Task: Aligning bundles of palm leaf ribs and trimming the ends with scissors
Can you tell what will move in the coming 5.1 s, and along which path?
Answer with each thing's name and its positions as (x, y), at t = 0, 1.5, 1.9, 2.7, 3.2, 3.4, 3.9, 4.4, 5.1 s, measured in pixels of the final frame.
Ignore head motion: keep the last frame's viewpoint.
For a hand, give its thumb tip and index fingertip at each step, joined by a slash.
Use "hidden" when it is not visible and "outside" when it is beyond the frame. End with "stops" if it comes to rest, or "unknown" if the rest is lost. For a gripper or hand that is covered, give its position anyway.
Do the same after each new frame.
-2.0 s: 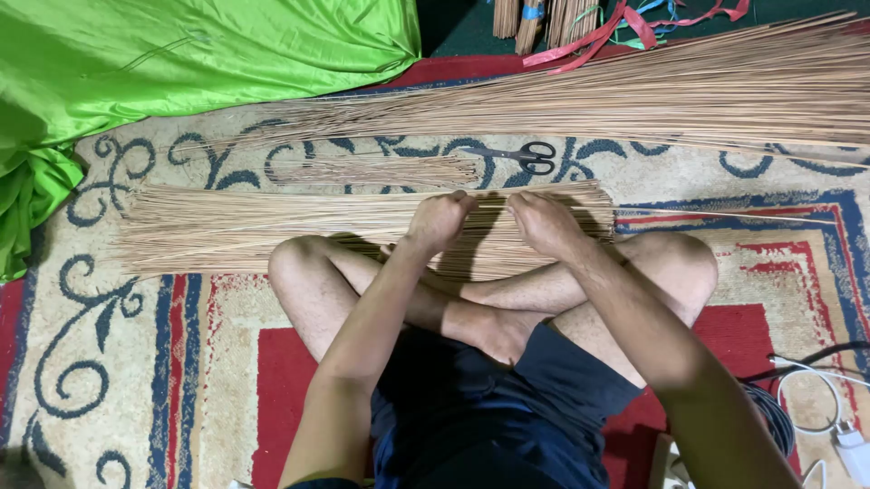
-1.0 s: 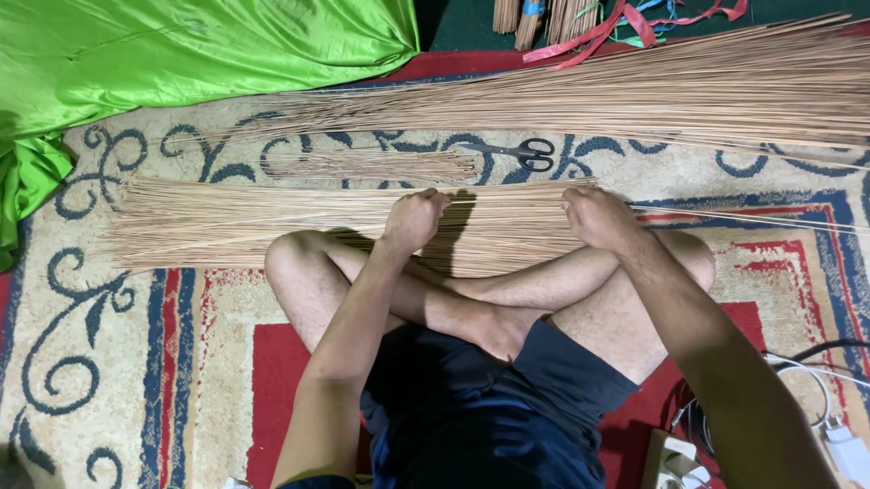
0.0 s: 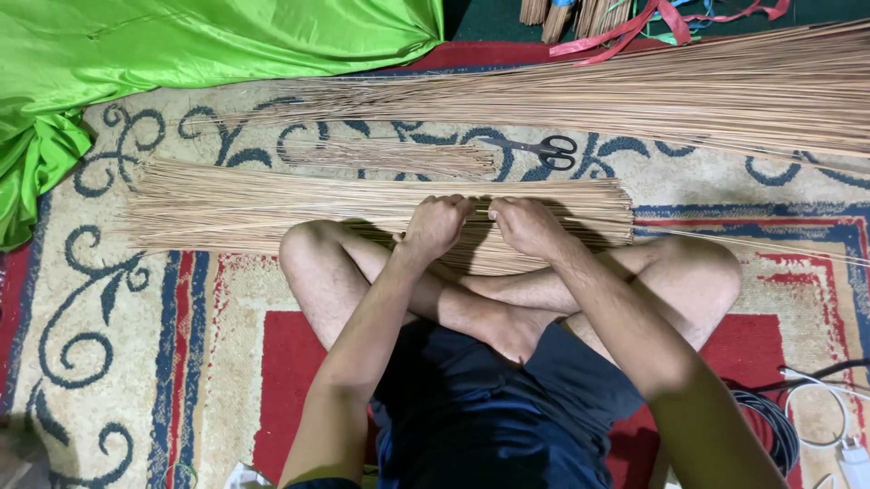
black-handled scissors: (534, 149) (539, 155) (534, 131) (480, 158) (480, 155) (474, 154) (470, 157) (463, 160) (540, 148)
few thin palm leaf ribs: (551, 217) (539, 198) (542, 205) (530, 202) stops
left hand: (464, 217)/(465, 218) (451, 182)/(458, 170) (456, 177)/(465, 166) (460, 172)/(473, 169) (459, 172)/(474, 170) (462, 174)/(474, 171) (459, 177)/(470, 170) (454, 174)/(464, 166) (450, 179)/(459, 168)
right hand: (500, 217)/(493, 217) (557, 167)/(559, 153) (549, 150)/(556, 138) (493, 167)/(508, 150) (489, 166)/(506, 148) (484, 163)/(503, 148) (481, 166)/(492, 142) (475, 156)/(481, 146) (556, 161)/(565, 144)

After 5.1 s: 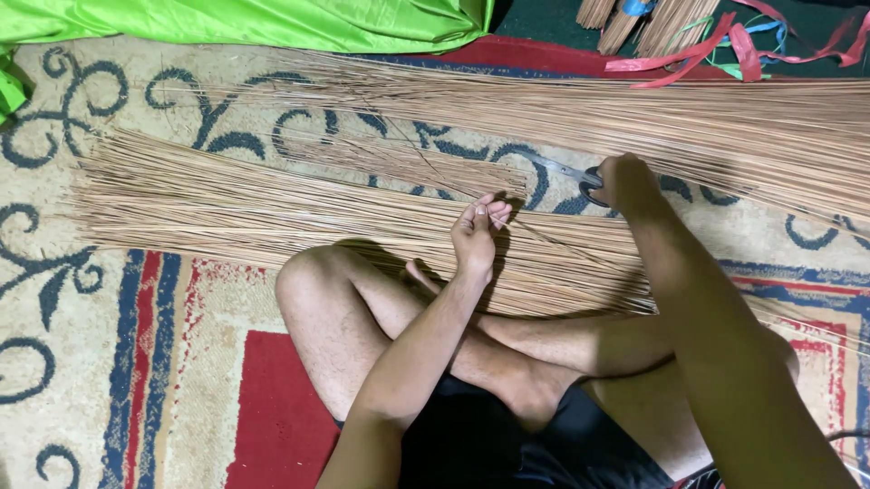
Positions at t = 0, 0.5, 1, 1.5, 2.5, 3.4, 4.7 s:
few thin palm leaf ribs: (568, 250) (587, 244) (601, 244) (570, 245) (529, 238) (501, 229) hidden
left hand: (481, 207)/(492, 195) (464, 198)/(474, 184) (444, 184)/(372, 177) (509, 248)/(507, 230) (480, 252)/(478, 251) (443, 239)/(449, 232) (434, 211)/(435, 196)
right hand: (594, 195)/(606, 178) (551, 242)/(542, 245) (565, 239)/(560, 236) (578, 262)/(574, 257) (582, 263)/(583, 259) (585, 260)/(584, 248) (560, 250)/(561, 236)

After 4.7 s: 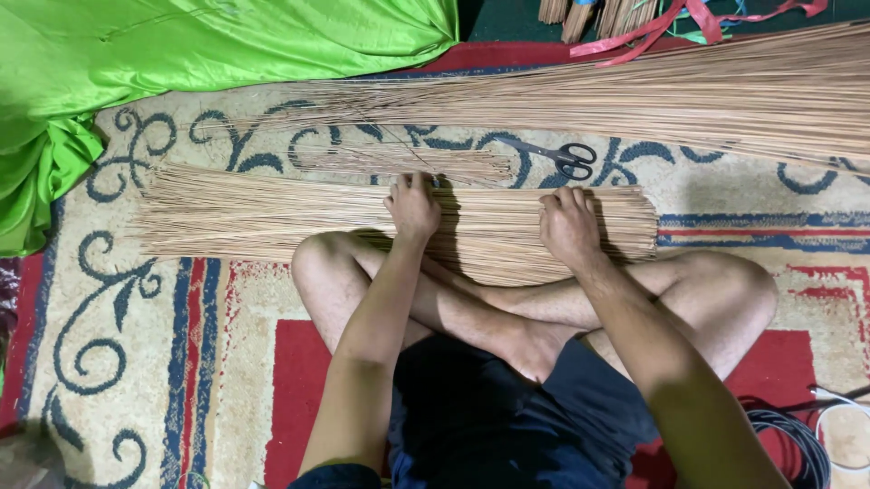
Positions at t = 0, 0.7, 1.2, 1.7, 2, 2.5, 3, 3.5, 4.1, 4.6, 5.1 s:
few long palm leaf ribs: hidden hidden hidden hidden (559, 81) (564, 140) (519, 184) (494, 190) (463, 196) (425, 195) (411, 195)
left hand: (427, 195)/(427, 181) (416, 151)/(407, 147) (426, 145)/(427, 139) (407, 88)/(405, 89) (407, 90)/(405, 94) (433, 175)/(440, 165) (399, 192)/(404, 189) (457, 198)/(456, 201) (495, 208)/(493, 211) (450, 205)/(445, 208) (495, 201)/(498, 201)
right hand: (545, 214)/(543, 202) (493, 183)/(491, 174) (492, 158)/(492, 148) (472, 134)/(472, 122) (476, 142)/(477, 130) (461, 165)/(460, 155) (542, 183)/(546, 183) (534, 198)/(537, 197) (509, 210)/(514, 210) (559, 213)/(560, 210) (617, 212)/(608, 211)

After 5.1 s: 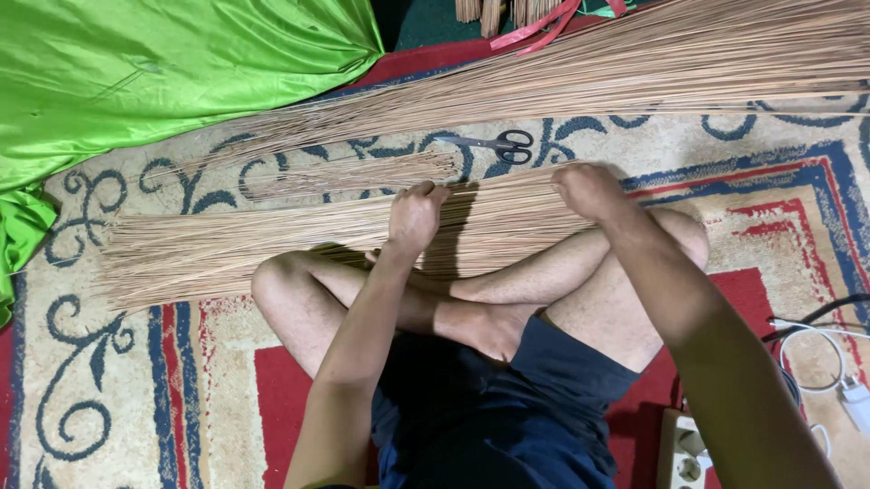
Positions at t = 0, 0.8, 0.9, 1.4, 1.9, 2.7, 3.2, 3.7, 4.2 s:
few long palm leaf ribs: (360, 206) (371, 203) (372, 201) (375, 204) (372, 204) (335, 210) (325, 210) (285, 146) (338, 103)
left hand: (442, 198)/(445, 198) (446, 203)/(453, 199) (447, 200)/(454, 198) (449, 205)/(455, 202) (445, 207)/(453, 203) (423, 188)/(429, 187) (423, 186)/(430, 188) (411, 147)/(419, 148) (441, 114)/(448, 118)
right hand: (559, 189)/(551, 190) (584, 186)/(580, 185) (582, 188)/(578, 187) (579, 189)/(574, 189) (579, 189)/(574, 186) (571, 149)/(580, 132) (572, 148)/(589, 129) (577, 143)/(597, 132) (586, 121)/(607, 123)

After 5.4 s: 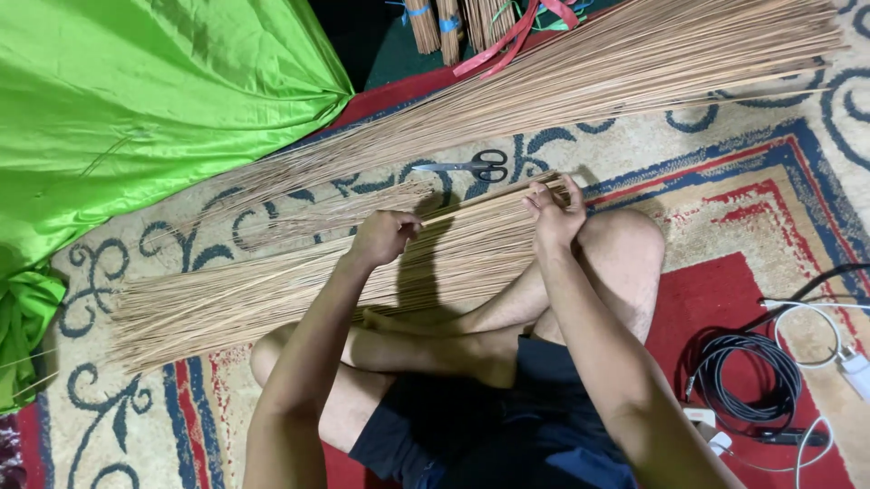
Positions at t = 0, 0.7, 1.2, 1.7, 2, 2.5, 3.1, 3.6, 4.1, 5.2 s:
few long palm leaf ribs: (333, 258) (371, 261) (416, 234) (454, 225) (464, 226) (466, 227) (487, 227) (499, 229) (492, 234) (477, 221)
left hand: (414, 227)/(424, 226) (453, 237)/(456, 236) (418, 246)/(420, 244) (413, 251)/(413, 247) (436, 248)/(438, 245) (421, 250)/(423, 247) (427, 255)/(428, 254) (415, 261)/(416, 256) (415, 259)/(396, 258) (398, 233)/(393, 222)
right hand: (541, 186)/(568, 173) (471, 233)/(470, 231) (510, 215)/(507, 211) (531, 214)/(525, 210) (493, 229)/(487, 224) (486, 232)/(482, 231) (498, 232)/(493, 230) (514, 231)/(508, 231) (447, 242)/(445, 247) (502, 164)/(499, 154)

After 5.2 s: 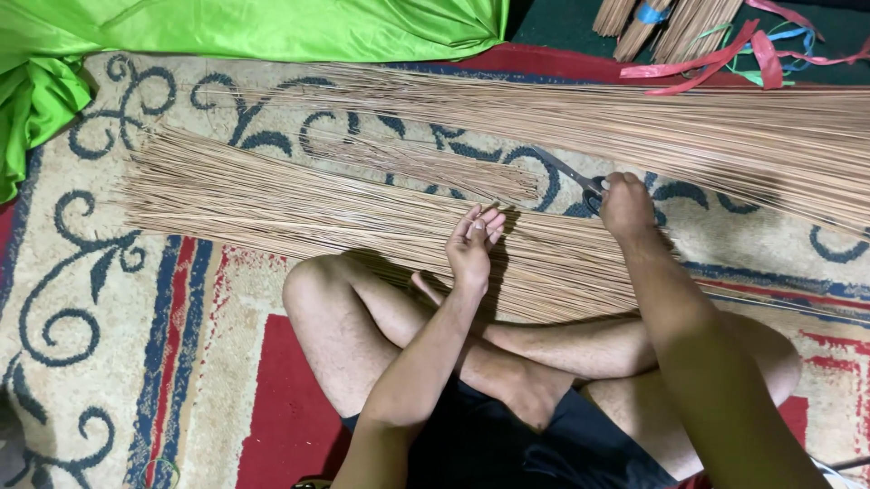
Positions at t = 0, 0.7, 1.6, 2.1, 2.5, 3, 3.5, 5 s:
black-handled scissors: (585, 183) (597, 183) (526, 200) (521, 198) (516, 196) (505, 197) (498, 199) (588, 180)
left hand: (480, 222)/(479, 206) (484, 218)/(480, 198) (494, 214)/(492, 198) (494, 213)/(494, 198) (496, 214)/(500, 201) (494, 213)/(500, 202) (489, 213)/(494, 200) (482, 219)/(484, 205)
right hand: (605, 194)/(607, 183) (625, 216)/(626, 199) (529, 226)/(556, 205) (531, 219)/(560, 199) (530, 218)/(554, 192) (519, 207)/(535, 181) (518, 211)/(530, 185) (613, 204)/(615, 191)

